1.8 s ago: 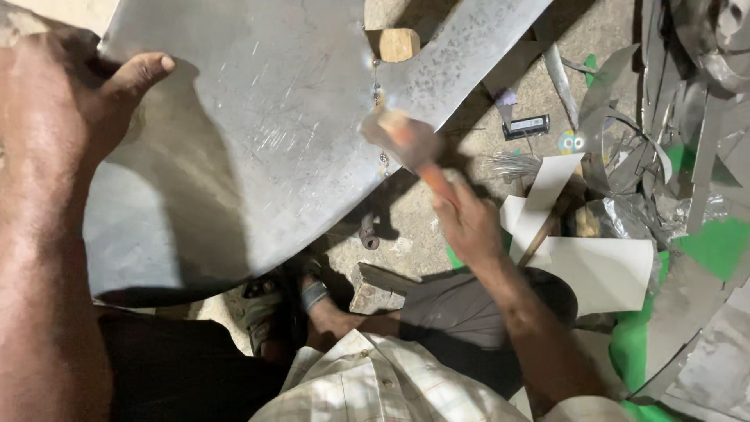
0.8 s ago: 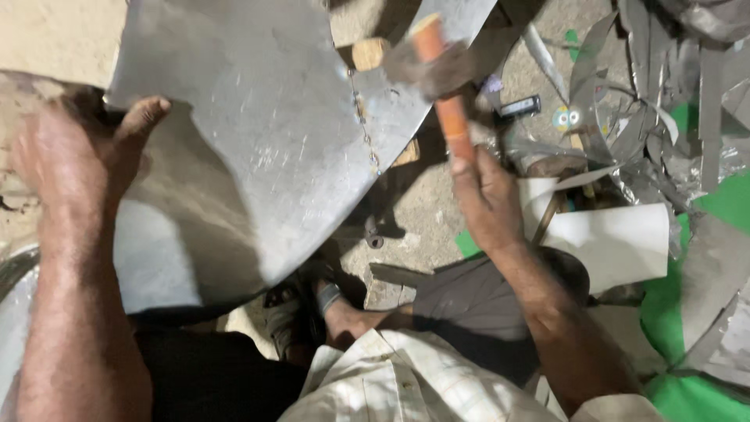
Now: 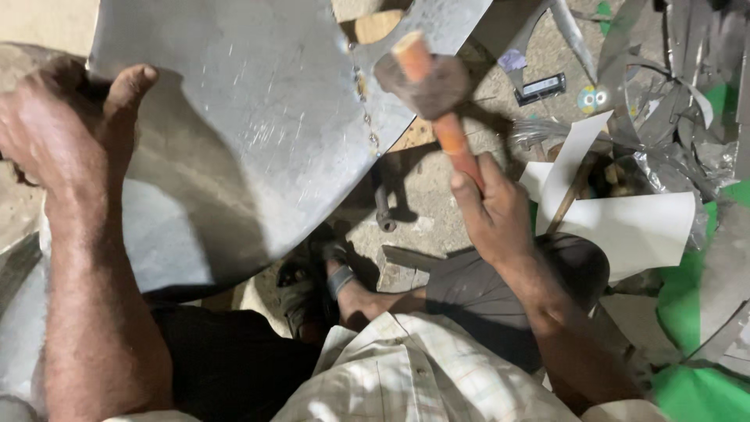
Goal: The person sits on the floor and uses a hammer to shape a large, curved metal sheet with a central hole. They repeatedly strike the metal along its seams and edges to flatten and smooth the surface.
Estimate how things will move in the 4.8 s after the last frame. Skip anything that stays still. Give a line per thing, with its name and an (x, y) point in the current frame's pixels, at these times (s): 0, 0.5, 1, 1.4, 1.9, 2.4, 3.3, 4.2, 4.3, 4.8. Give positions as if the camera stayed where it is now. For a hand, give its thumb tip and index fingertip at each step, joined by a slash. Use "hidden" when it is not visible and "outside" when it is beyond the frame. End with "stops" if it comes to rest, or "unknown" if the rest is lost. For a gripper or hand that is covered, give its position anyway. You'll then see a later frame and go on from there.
large curved metal sheet with oval hole: (240, 105) (237, 98) (237, 77) (241, 72) (241, 33) (284, 52) (336, 119) stops
hammer with orange handle: (439, 115) (442, 143) (406, 115) (410, 101) (394, 115) (472, 180) (468, 248) (552, 214) (578, 200) (421, 109)
left hand: (144, 89)/(96, 95) (144, 88)/(91, 101) (145, 89)/(90, 103) (143, 91)/(92, 106) (154, 85)/(109, 105) (148, 70)/(134, 106) (260, 182)/(243, 203) (281, 177)/(276, 209) (281, 179)/(278, 205) (290, 178)/(287, 205)
right hand: (451, 175)/(459, 180) (446, 173)/(451, 178) (428, 167)/(437, 171) (420, 163)/(430, 167) (413, 155)/(426, 156) (438, 226)/(449, 219) (442, 260)/(429, 255) (514, 261)/(523, 243) (529, 264)/(538, 243) (419, 160)/(428, 170)

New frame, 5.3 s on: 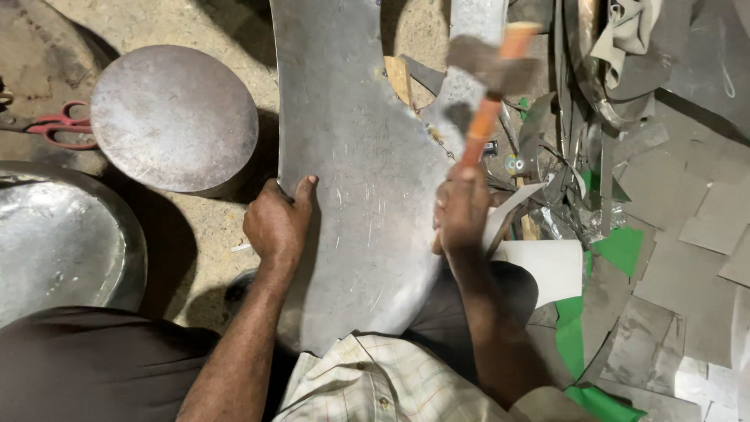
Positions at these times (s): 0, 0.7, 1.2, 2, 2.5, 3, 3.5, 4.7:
large curved metal sheet with oval hole: (346, 129) (350, 116) (346, 120) (334, 131) (338, 120) (320, 130) (315, 126) (305, 128)
hammer with orange handle: (486, 105) (459, 78) (472, 70) (460, 103) (443, 104) (433, 127) (448, 121) (506, 174)
left hand: (311, 183)/(287, 200) (311, 171)/(288, 187) (300, 166)/(285, 190) (289, 170)/(261, 189) (300, 169)/(270, 180) (267, 174)/(227, 188) (260, 174)/(219, 196) (241, 187)/(205, 211)
right hand: (465, 165)/(446, 179) (457, 139)/(437, 155) (448, 124)/(431, 137) (437, 152)/(428, 166) (440, 150)/(432, 161) (457, 160)/(455, 174) (470, 168)/(471, 180) (471, 217)/(480, 223)

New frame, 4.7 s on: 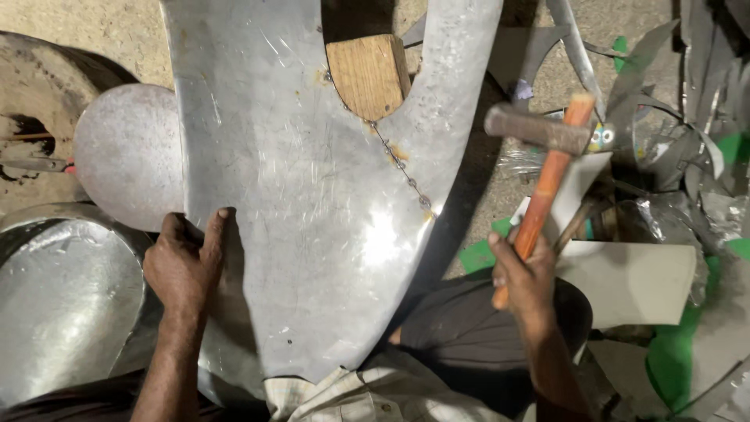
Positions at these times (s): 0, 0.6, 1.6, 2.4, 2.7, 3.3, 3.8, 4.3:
large curved metal sheet with oval hole: (293, 135) (293, 133) (279, 129) (286, 157) (294, 141) (302, 150) (327, 180) (348, 243)
hammer with orange handle: (548, 176) (490, 224) (485, 224) (487, 230) (486, 225) (480, 236) stops
left hand: (224, 213)/(195, 240) (333, 241)/(296, 186) (340, 331)/(310, 283) (386, 349)/(358, 277) (266, 293)/(211, 256) (225, 298)/(228, 303) (272, 338)/(272, 339) (274, 399)/(283, 393)
right hand: (495, 234)/(510, 240) (483, 224)/(474, 224) (471, 235)/(488, 194) (472, 236)/(478, 196) (470, 235)/(478, 196) (391, 312)/(387, 293) (442, 299)/(436, 288) (485, 315)/(469, 294)

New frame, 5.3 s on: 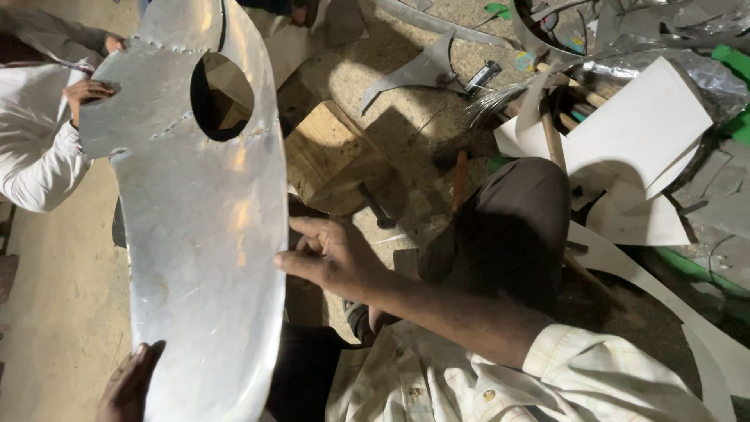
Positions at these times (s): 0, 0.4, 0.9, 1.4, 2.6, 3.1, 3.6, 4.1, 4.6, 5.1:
large curved metal sheet with oval hole: (199, 176) (262, 172) (260, 167) (265, 159) (253, 171) (258, 164) (261, 162) (270, 164) (246, 139) (234, 129)
left hand: (150, 370)/(152, 338) (253, 289)/(259, 293) (276, 282)/(280, 290) (279, 271)/(266, 277) (274, 247)/(268, 230) (261, 234)/(238, 232) (261, 227)/(236, 220) (260, 232)/(245, 238) (227, 223)/(236, 238) (207, 207)/(212, 213)
right hand: (285, 261)/(286, 219) (364, 234)/(356, 217) (362, 239)/(360, 209) (374, 258)/(380, 239) (386, 301)/(394, 297) (394, 251)/(392, 248) (387, 235)/(396, 231) (360, 244)/(363, 251) (318, 249)/(319, 246) (301, 229)/(310, 230)

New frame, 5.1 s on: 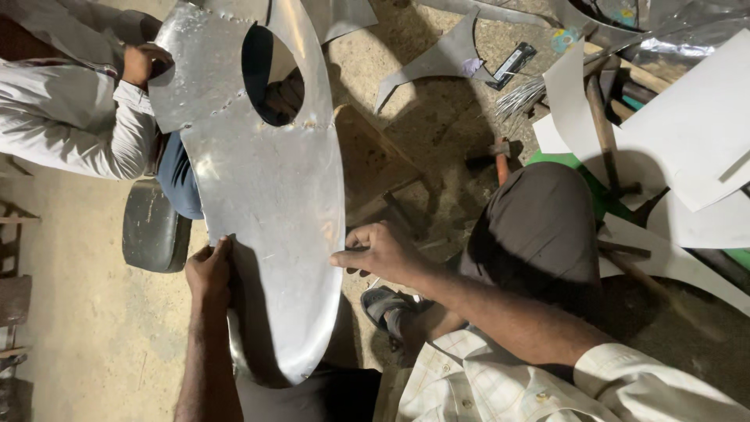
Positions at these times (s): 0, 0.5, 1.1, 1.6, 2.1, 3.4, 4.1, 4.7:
large curved metal sheet with oval hole: (252, 152) (278, 167) (284, 177) (292, 170) (293, 178) (288, 187) (311, 174) (410, 98)
left hand: (226, 236)/(232, 241) (266, 240)/(264, 257) (284, 232)/(278, 248) (283, 236)/(283, 249) (285, 246)/(282, 263) (283, 255)/(283, 275) (301, 243)/(311, 257) (417, 177)/(426, 182)
right hand: (339, 262)/(347, 259) (386, 254)/(393, 255) (403, 249)/(409, 253) (423, 228)/(422, 227) (432, 228)/(431, 226) (426, 244)/(428, 246) (455, 227)/(455, 228) (586, 78)/(609, 50)

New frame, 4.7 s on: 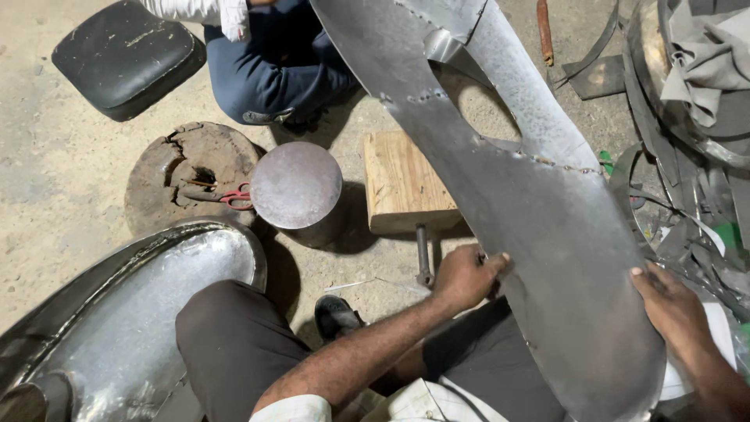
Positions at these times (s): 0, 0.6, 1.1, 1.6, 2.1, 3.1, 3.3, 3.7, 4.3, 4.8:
large curved metal sheet with oval hole: (510, 182) (510, 179) (487, 197) (465, 196) (445, 197) (405, 209) (393, 210) (399, 203) (404, 188) (406, 191)
hammer with orange handle: (515, 277) (515, 277) (515, 277) (515, 277) (515, 277) (515, 277) (515, 277) (515, 277) (515, 277) (567, 259)
left hand: (505, 256)/(495, 260) (371, 74)/(368, 88) (361, 161)/(355, 159) (358, 229)/(357, 234) (376, 255)/(383, 268) (321, 334)/(337, 296) (327, 333)/(337, 298) (346, 330)/(358, 298) (355, 315)/(365, 281) (356, 325)/(364, 290)
right hand: (634, 274)/(651, 266) (648, 270)/(660, 274) (629, 252)/(637, 253) (639, 211)/(644, 202) (516, 254)/(512, 251) (508, 217)/(511, 212) (551, 285)/(560, 264) (591, 335)/(586, 320) (549, 341)/(549, 340) (592, 308)/(591, 313)

